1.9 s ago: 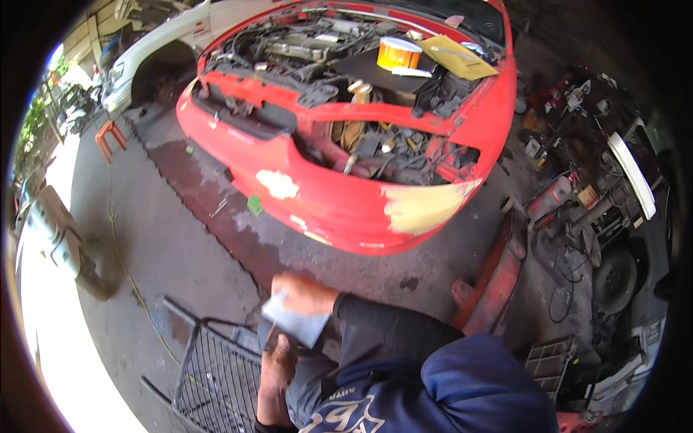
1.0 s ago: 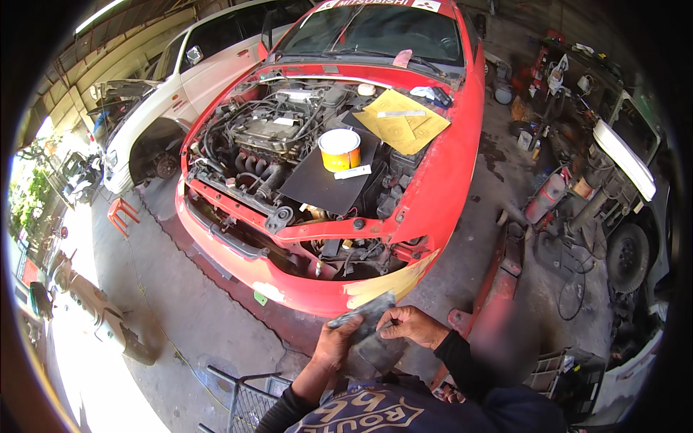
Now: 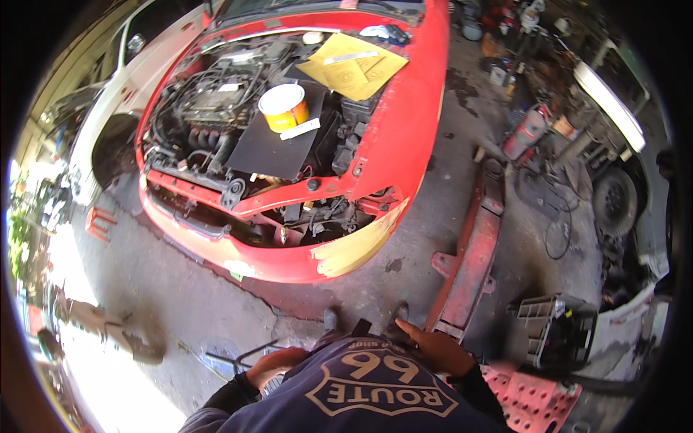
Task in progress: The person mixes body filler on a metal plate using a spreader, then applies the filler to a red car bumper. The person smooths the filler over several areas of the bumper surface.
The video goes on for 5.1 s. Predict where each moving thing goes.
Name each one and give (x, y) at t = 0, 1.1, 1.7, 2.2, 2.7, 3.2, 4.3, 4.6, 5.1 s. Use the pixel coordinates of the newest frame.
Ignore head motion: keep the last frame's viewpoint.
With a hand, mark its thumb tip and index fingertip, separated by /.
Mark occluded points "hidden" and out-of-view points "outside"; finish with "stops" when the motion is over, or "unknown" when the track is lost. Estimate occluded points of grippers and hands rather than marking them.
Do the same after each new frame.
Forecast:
light gray square metal plate: hidden (375, 178) (370, 140) (360, 126) (370, 134) (369, 125) (389, 52) stops
dark mottled metal spreader: hidden (422, 184) (416, 117) (418, 112) (418, 120) (416, 109) (365, 96) (354, 110) (375, 92)
left hand: (305, 355)/(309, 346) (386, 186)/(384, 177) (371, 152)/(367, 126) (301, 118)/(268, 85) (293, 124)/(276, 97) (291, 123)/(275, 96) (288, 128)/(276, 94) (283, 125)/(269, 89) (290, 117)/(266, 80)
right hand: (419, 339)/(410, 312) (387, 150)/(391, 151) (367, 113)/(366, 125) (367, 105)/(366, 113) (375, 115)/(373, 119) (372, 103)/(365, 109) (335, 69)/(327, 63) (325, 83)/(320, 84) (334, 77)/(327, 81)

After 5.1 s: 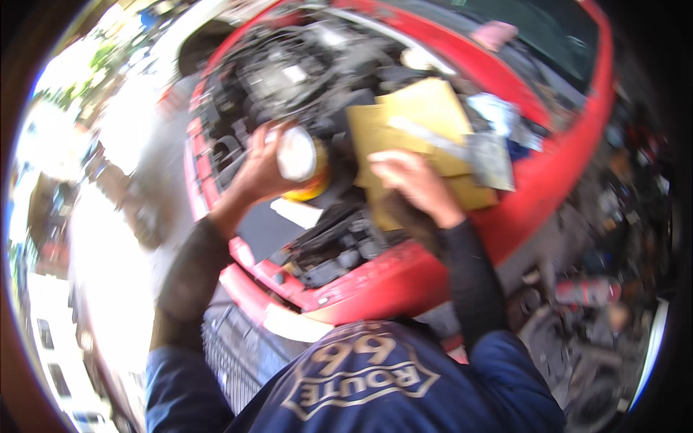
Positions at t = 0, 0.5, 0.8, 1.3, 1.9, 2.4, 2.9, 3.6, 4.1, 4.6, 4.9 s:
light gray square metal plate: (489, 161) (489, 161) (489, 161) (489, 161) (489, 161) (489, 161) (489, 161) (489, 161) (484, 156) (508, 144) (325, 230)
dark mottled metal spreader: (414, 222) (424, 236) (432, 242) (431, 256) (443, 259) (379, 275) (287, 244) (306, 257) (261, 265) (370, 234) (367, 211)
round white can lid: (296, 155) (293, 156) (285, 162) (239, 172) (254, 204) stops
left hand: (303, 183)/(294, 122) (289, 153)/(282, 124) (264, 143)/(265, 137) (224, 179)/(221, 175) (245, 242)/(243, 241) (350, 340)/(359, 297) (289, 275)/(294, 264) (292, 265)/(302, 256) (240, 271)/(251, 256) (342, 240)/(351, 224) (332, 239)/(347, 231)
right hand: (374, 170)/(369, 162) (384, 182)/(378, 177) (391, 183)/(384, 178) (389, 203)/(383, 198) (396, 195)/(382, 202) (359, 225)/(363, 232) (327, 224)/(331, 191) (333, 268)/(328, 244) (481, 174)/(506, 141) (514, 169)/(516, 160) (362, 261)/(359, 230)

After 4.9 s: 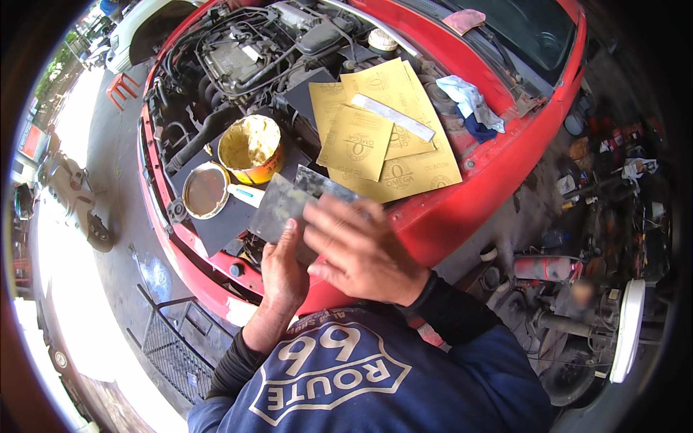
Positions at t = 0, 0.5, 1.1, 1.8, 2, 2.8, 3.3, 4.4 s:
light gray square metal plate: (284, 214) (233, 245) (209, 277) (210, 285) (207, 281) (216, 283) stops
dark mottled metal spreader: (328, 193) (397, 187) stops
long flat metal mixing stick: (393, 117) (394, 118) (386, 106) (236, 110) (239, 118) (236, 129) (193, 81) (224, 104)
left hand: (291, 224)/(306, 215) (222, 253)/(229, 240) (197, 285)/(204, 272) (199, 292)/(203, 279) (196, 289)/(200, 277) (205, 292)/(210, 279) stops
right hand: (327, 246)/(323, 212) (433, 155)/(436, 137) (415, 107)/(419, 103) (248, 115)/(246, 113) (255, 121)/(252, 119) (231, 112)/(232, 115) (195, 77)/(195, 76) (231, 94)/(230, 91)

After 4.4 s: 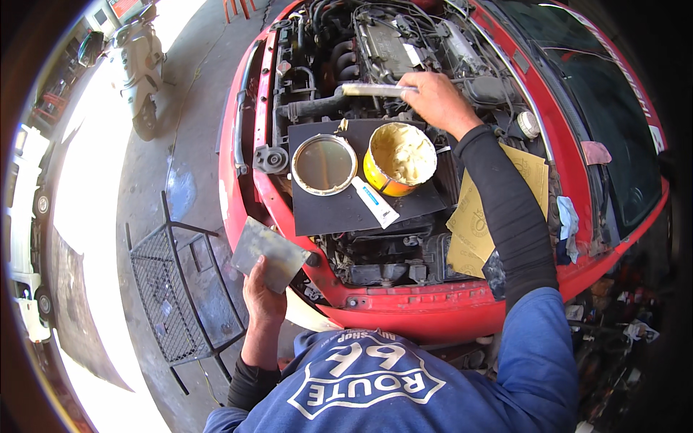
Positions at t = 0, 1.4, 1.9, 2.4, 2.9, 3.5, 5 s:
light gray square metal plate: (270, 254) (333, 214) (329, 217) (355, 216) (380, 203) (343, 178) (262, 233)
long flat metal mixing stick: (381, 91) (404, 209) (468, 193) (441, 148) (396, 129) (466, 129) (415, 140)
left hand: (259, 259)/(263, 248) (321, 217)/(325, 197) (313, 222)/(322, 201) (348, 219)/(350, 207) (376, 206)/(377, 194) (326, 170)/(329, 162) (235, 228)/(248, 213)
right hand: (405, 92)/(402, 87) (438, 221)/(422, 202) (492, 210)/(481, 180) (446, 162)/(441, 151) (393, 123)/(403, 125) (497, 118)/(496, 137) (457, 155)/(468, 144)

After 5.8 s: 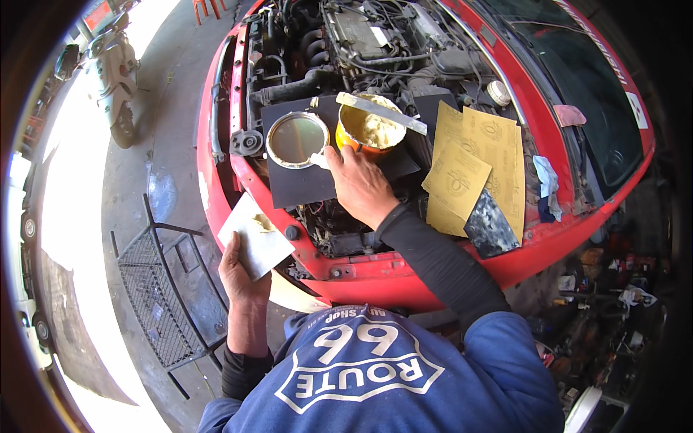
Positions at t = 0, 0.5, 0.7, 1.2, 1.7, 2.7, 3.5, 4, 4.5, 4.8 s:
light gray square metal plate: (256, 236) (257, 235) (259, 236) (261, 240) (264, 238) (264, 245) (268, 242) stops
white hardener tube: (324, 160) (356, 189) (352, 165) (341, 175) (338, 173) stops
small white tube cap: (315, 158) (349, 184) (347, 161) hidden hidden hidden hidden hidden hidden hidden
left hand: (230, 234)/(243, 221) (233, 232)/(244, 219) (235, 233)/(247, 220) (238, 237)/(249, 225) (241, 235)/(252, 223) (241, 242)/(253, 232) (245, 239)/(257, 228) unknown
right hand: (342, 174)/(336, 151) (361, 192)/(361, 183) (352, 173)/(357, 160) (346, 177)/(355, 167) (343, 175)/(356, 170) (340, 174)/(347, 162) (341, 175)/(350, 163) (342, 173)/(352, 166) stops

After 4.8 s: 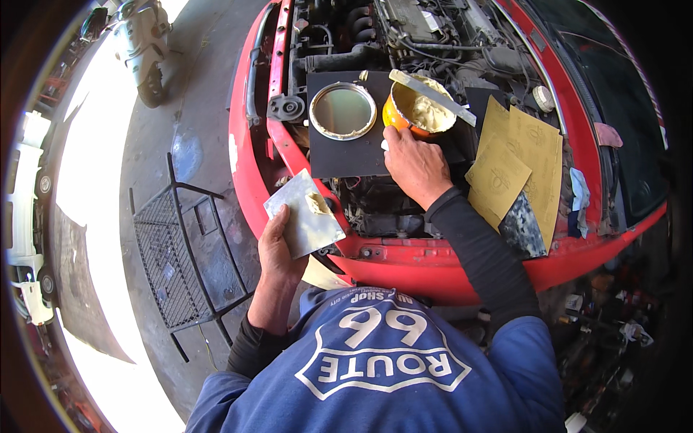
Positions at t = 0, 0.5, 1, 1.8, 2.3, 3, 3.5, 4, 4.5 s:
light gray square metal plate: (304, 213) (304, 213) (318, 207) (356, 219) (365, 227) (371, 232) (374, 233) (374, 230) (374, 236)
white hardener tube: (386, 146) (383, 151) (407, 159) (434, 205) (415, 210) stops
left hand: (281, 206)/(293, 196) (282, 207)/(295, 196) (297, 198)/(309, 189) (343, 203)/(356, 198) (353, 209)/(367, 205) (360, 216)/(374, 214) (364, 216)/(377, 215) (363, 214)/(375, 210) (358, 217)/(369, 211)
right hand: (387, 148)/(396, 142) (385, 154)/(393, 142) (400, 169)/(404, 152) (434, 215)/(426, 206) (418, 220)/(421, 206) (432, 215)/(429, 212) (433, 212)/(432, 212) (431, 212)/(433, 214) (425, 208)/(427, 210)

